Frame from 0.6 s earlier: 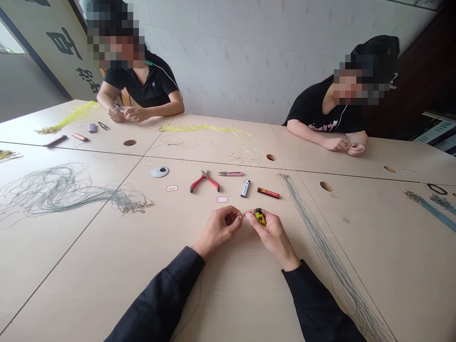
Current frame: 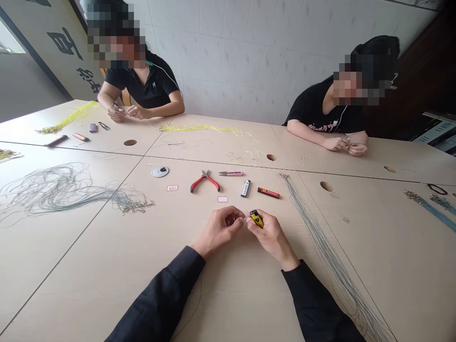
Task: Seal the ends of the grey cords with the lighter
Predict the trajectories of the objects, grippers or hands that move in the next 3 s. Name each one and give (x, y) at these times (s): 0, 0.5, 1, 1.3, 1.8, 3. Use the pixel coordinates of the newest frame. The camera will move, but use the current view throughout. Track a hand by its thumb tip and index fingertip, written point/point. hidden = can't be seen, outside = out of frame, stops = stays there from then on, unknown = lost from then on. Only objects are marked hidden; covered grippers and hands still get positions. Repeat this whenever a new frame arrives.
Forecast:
right hand: (246, 218)/(251, 225) (246, 218)/(253, 226) (244, 218)/(246, 225) (244, 218)/(245, 224) (252, 210)/(247, 222) (251, 212)/(254, 230)

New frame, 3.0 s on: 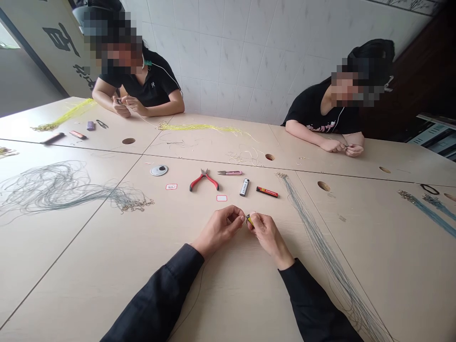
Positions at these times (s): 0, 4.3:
left hand: (244, 217)/(243, 223) (178, 288)/(196, 273)

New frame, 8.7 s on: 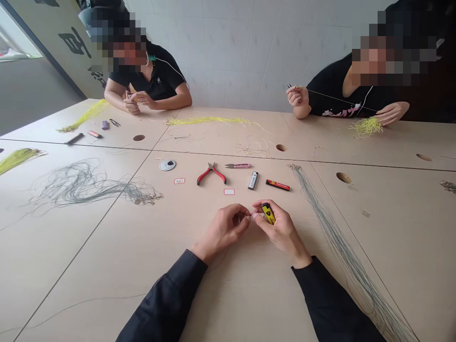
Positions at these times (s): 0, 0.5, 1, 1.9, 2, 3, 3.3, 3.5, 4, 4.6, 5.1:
right hand: (254, 213)/(254, 208) (253, 212)/(253, 215) (254, 212)/(253, 216) (251, 213)/(252, 218) (252, 212)/(253, 218) (252, 213)/(258, 220) (252, 214)/(260, 223) (251, 215)/(257, 222) stops

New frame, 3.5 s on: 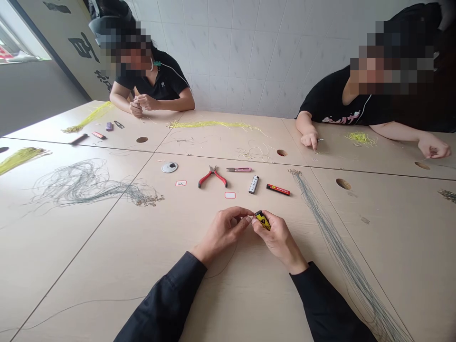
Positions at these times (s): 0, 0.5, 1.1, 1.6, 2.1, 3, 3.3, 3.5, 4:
left hand: (250, 217)/(254, 218) (249, 215)/(247, 221) (249, 215)/(248, 220) (250, 215)/(250, 221) (250, 218)/(251, 221) (248, 220)/(247, 224) stops
right hand: (252, 218)/(257, 226) (254, 216)/(257, 224) (251, 219)/(252, 224) (252, 217)/(255, 225) (252, 217)/(257, 227) (262, 211)/(256, 225) (261, 212)/(264, 233) (258, 214)/(268, 235) (256, 215)/(256, 230)

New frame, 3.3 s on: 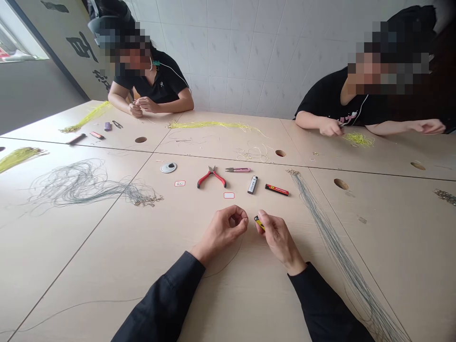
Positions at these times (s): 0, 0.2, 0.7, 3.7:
yellow and black lighter: (259, 223) (258, 227) (257, 225) (329, 279)
left hand: (246, 220)/(246, 224) (247, 221)/(247, 225) (249, 222)/(248, 226) (277, 232)/(275, 233)
right hand: (260, 212)/(263, 233) (257, 214)/(267, 235) (255, 215)/(255, 230) (293, 266)/(293, 271)

